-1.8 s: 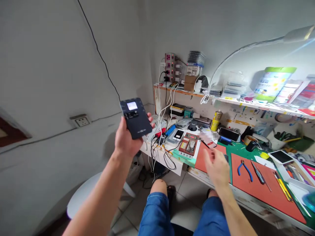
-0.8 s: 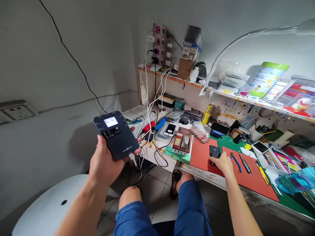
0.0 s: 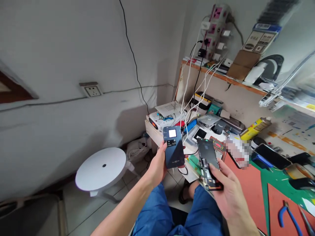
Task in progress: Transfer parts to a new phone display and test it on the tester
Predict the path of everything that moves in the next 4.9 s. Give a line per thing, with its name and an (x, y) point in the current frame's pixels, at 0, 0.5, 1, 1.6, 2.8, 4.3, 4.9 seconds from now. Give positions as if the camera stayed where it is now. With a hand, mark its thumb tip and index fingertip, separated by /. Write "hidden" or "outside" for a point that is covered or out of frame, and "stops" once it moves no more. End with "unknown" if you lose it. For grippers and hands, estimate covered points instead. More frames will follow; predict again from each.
dark handheld screen tester: (173, 147) (174, 145) (176, 143) (177, 142) stops
black phone display panel: (209, 163) (191, 143) (191, 145) (189, 139) (189, 135) stops
left hand: (168, 141)/(173, 136) (173, 143)/(169, 136) (183, 147)/(175, 138) (181, 145)/(179, 140) (180, 144)/(179, 141) (180, 140)/(180, 140) (184, 142)/(180, 139)
right hand: (212, 165)/(212, 157) (191, 146)/(194, 142) (187, 151)/(195, 148) (186, 147)/(189, 146) (187, 143)/(191, 144) stops

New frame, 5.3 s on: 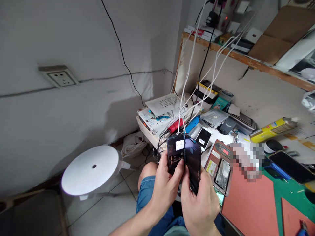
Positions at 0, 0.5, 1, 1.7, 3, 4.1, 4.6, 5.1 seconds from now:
dark handheld screen tester: (176, 155) (174, 155) (173, 155) (169, 153) (183, 162) hidden hidden hidden
black phone display panel: (192, 163) (191, 163) (190, 164) (181, 165) (171, 170) (172, 168) (173, 167) (176, 167)
left hand: (182, 157)/(179, 152) (181, 156)/(177, 150) (182, 156)/(177, 150) (180, 158)/(173, 148) unknown
right hand: (192, 167)/(195, 165) (191, 167)/(194, 165) (188, 169)/(194, 165) (176, 181)/(184, 164) (189, 159)/(194, 144) (187, 182)/(194, 170) (167, 191)/(187, 173) (177, 186)/(188, 168)

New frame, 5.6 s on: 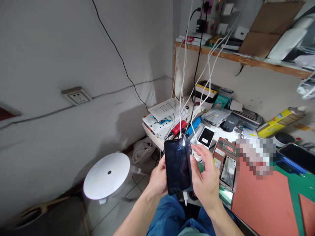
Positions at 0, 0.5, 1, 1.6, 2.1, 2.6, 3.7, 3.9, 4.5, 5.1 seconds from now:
dark handheld screen tester: (189, 161) (188, 163) (184, 163) (179, 163) (181, 163) (180, 165) stops
black phone display panel: (177, 166) (177, 166) (177, 165) (189, 164) (191, 164) (190, 168) (188, 169) (186, 169) (188, 169) (189, 169)
right hand: (194, 157)/(194, 146) (194, 158)/(194, 146) (175, 189)/(183, 167) (188, 179)/(191, 165) (188, 179)/(192, 167) (185, 184)/(191, 169) (179, 194)/(190, 173) (177, 194)/(189, 173) (178, 196)/(190, 174) (179, 197)/(190, 174)

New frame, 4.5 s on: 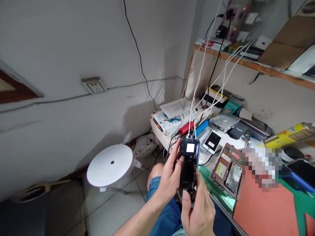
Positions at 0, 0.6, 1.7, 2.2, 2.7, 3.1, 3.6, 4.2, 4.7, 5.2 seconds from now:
dark handheld screen tester: (188, 165) (188, 165) (188, 165) (188, 165) (188, 165) (188, 165) (197, 159) (198, 166) stops
black phone display panel: (196, 168) (197, 169) (197, 169) (197, 169) (197, 169) (196, 169) (185, 165) (185, 167) (185, 167) (183, 165)
left hand: (182, 155)/(178, 139) (182, 156)/(179, 139) (182, 155)/(179, 139) (183, 156)/(179, 139) (183, 157)/(182, 142) (184, 158)/(184, 143) (184, 157)/(184, 147) (186, 160)/(182, 149) (186, 159)/(183, 147) (184, 159)/(179, 146)
right hand: (184, 193)/(199, 173) (184, 194)/(198, 174) (185, 195)/(199, 174) (186, 194)/(199, 174) (186, 194)/(200, 173) (183, 193)/(198, 174) (186, 189)/(199, 171) (204, 163)/(208, 151) (205, 165)/(214, 153) (205, 167)/(213, 154)

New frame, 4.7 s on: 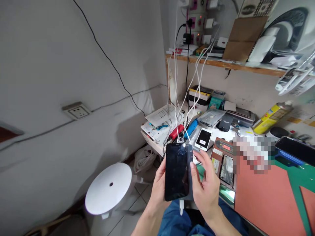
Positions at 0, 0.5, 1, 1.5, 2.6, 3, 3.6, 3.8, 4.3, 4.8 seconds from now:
dark handheld screen tester: (190, 167) (190, 168) (190, 167) (191, 168) (193, 159) (193, 159) (193, 163) (193, 164) (192, 167) (193, 168)
black phone display panel: (176, 172) (176, 170) (176, 167) (177, 167) (182, 171) (183, 171) (179, 170) stops
right hand: (194, 165)/(200, 151) (194, 166)/(199, 152) (194, 181)/(199, 167) (194, 186)/(199, 171) (200, 187)/(200, 166) (199, 187)/(200, 166) (196, 193)/(196, 171) (196, 195)/(197, 173) (195, 186)/(202, 170) (195, 182)/(201, 164)

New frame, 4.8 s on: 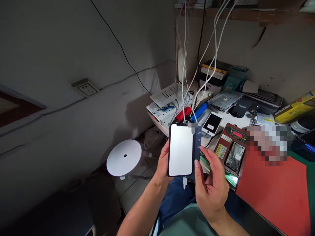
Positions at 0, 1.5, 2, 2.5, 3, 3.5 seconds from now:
dark handheld screen tester: (196, 152) (198, 155) (201, 152) (205, 143) (201, 155) (202, 155)
black phone display panel: (181, 150) (181, 155) (183, 155) stops
left hand: (179, 146)/(177, 135) (178, 151)/(179, 140) (182, 153)/(178, 144) (183, 153)/(180, 144) (180, 151)/(179, 141) (179, 152)/(177, 141)
right hand: (197, 165)/(206, 149) (199, 173)/(209, 159) (189, 179)/(185, 163) (193, 169)/(191, 150) (203, 170)/(212, 160) (203, 168)/(213, 160)

